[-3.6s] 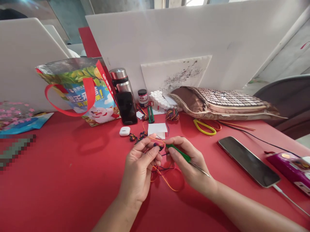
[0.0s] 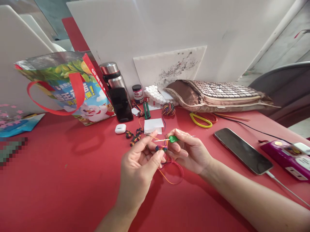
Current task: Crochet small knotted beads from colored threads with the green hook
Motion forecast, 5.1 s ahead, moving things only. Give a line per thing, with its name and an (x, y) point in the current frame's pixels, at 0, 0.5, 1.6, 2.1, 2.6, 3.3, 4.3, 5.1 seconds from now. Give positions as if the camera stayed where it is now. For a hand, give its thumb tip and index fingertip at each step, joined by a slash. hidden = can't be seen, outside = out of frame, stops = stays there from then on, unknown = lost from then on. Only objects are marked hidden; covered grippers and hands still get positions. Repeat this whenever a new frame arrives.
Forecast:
green crochet hook: (175, 139) (179, 138) (180, 147) (179, 143) (183, 142) (184, 142) (185, 143) (183, 140)
multicolored thread crochet piece: (161, 149) (161, 149) (158, 148) (156, 150) (152, 149) (150, 148) (151, 146) (153, 149)
left hand: (164, 148)/(159, 132) (165, 148)/(157, 130) (163, 147)/(153, 129) (163, 148)/(156, 130) (156, 148)/(150, 129) (154, 146)/(142, 126) (148, 142)/(145, 132) (156, 146)/(144, 127)
right hand: (174, 131)/(169, 137) (172, 133)/(170, 138) (167, 145)/(164, 141) (174, 139)/(169, 141) (176, 135)/(174, 144) (176, 134)/(174, 143) (175, 135)/(173, 142) (176, 132)/(176, 140)

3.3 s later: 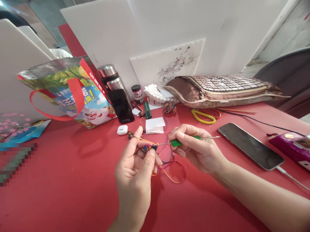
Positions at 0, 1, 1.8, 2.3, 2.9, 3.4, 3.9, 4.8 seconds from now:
left hand: (155, 146)/(142, 127) (149, 143)/(145, 133) (157, 147)/(144, 128) (154, 146)/(142, 129) (154, 145)/(152, 145) (154, 146)/(155, 146) (156, 142)/(142, 127) (155, 142)/(144, 128)

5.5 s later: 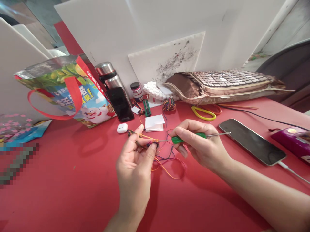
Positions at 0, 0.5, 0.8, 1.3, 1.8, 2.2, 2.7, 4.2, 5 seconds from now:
green crochet hook: (188, 138) (190, 137) (189, 139) (188, 140) (187, 143) (183, 152) (178, 154) (186, 155) (190, 139)
left hand: (155, 141)/(141, 126) (155, 141)/(140, 126) (154, 140)/(140, 125) (153, 141)/(137, 126) (153, 141)/(149, 139) (154, 138)/(144, 130) (159, 142)/(148, 127) (152, 139)/(144, 124) (155, 142)/(149, 123)
right hand: (175, 129)/(176, 140) (176, 128)/(176, 139) (175, 129)/(176, 140) (174, 130)/(178, 144) (172, 133)/(176, 147) (169, 144)/(169, 155) (164, 152)/(158, 151) (171, 151)/(164, 154) (171, 141)/(176, 148)

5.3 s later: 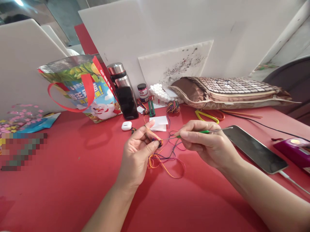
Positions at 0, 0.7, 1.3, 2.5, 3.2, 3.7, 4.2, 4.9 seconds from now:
green crochet hook: (194, 133) (184, 135) (181, 137) (179, 138) (179, 136) (180, 135) (182, 135) (182, 138)
left hand: (162, 139)/(155, 122) (165, 142)/(159, 127) (169, 143)/(160, 128) (169, 141)/(160, 127) (168, 144)/(162, 134) (166, 140)/(163, 131) (170, 142)/(162, 133) (167, 141)/(162, 135)
right hand: (178, 135)/(184, 140) (175, 130)/(180, 140) (174, 131)/(177, 141) (173, 131)/(171, 139) (175, 128)/(173, 138) (175, 127)/(173, 137) (177, 127)/(172, 136) (174, 132)/(173, 141)

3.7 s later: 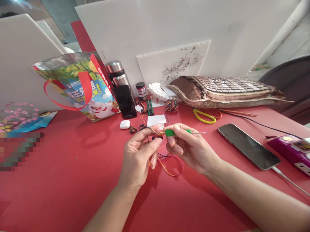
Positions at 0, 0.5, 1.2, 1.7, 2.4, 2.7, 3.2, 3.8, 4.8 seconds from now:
green crochet hook: (177, 133) (180, 133) (179, 135) (182, 138) (185, 133) (186, 132) (187, 132) (191, 134) (187, 145)
left hand: (164, 138)/(161, 129) (168, 139)/(160, 130) (165, 139)/(160, 133) (167, 140)/(163, 132) (162, 138)/(158, 136) (160, 137)/(156, 137) (158, 135)/(154, 136) (156, 135)/(155, 137) (160, 135)/(154, 134)
right hand: (173, 125)/(171, 135) (175, 125)/(170, 133) (171, 130)/(171, 139) (175, 132)/(171, 142) (176, 126)/(173, 134) (177, 125)/(177, 135) (177, 125)/(175, 133) (178, 128)/(179, 137) (175, 139)/(169, 142)

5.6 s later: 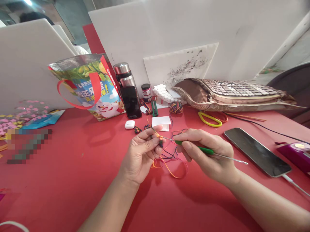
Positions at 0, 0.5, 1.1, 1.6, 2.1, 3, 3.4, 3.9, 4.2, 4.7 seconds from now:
green crochet hook: (195, 147) (192, 142) (192, 140) (189, 142) (187, 146) (188, 142) (192, 141) (200, 136) (207, 135) (198, 134)
multicolored thread crochet piece: (160, 141) (165, 139) (164, 139) (166, 141) (169, 142) (166, 144) (164, 145) (163, 145) (164, 148) (171, 149)
left hand: (164, 138)/(161, 127) (170, 137)/(163, 128) (169, 138)/(163, 126) (171, 138)/(160, 120) (174, 139)/(168, 132) (171, 142)/(165, 127) (168, 141)/(163, 123) (165, 143)/(162, 122) (167, 144)/(165, 125) (175, 146)/(170, 126)
right hand: (180, 143)/(175, 144) (183, 138)/(177, 137) (183, 134)/(177, 138) (178, 138)/(174, 139) (175, 142)/(170, 139) (181, 137)/(172, 138) (185, 135)/(176, 137) (192, 130)/(184, 135) (196, 129)/(191, 139) (193, 126)/(187, 136)

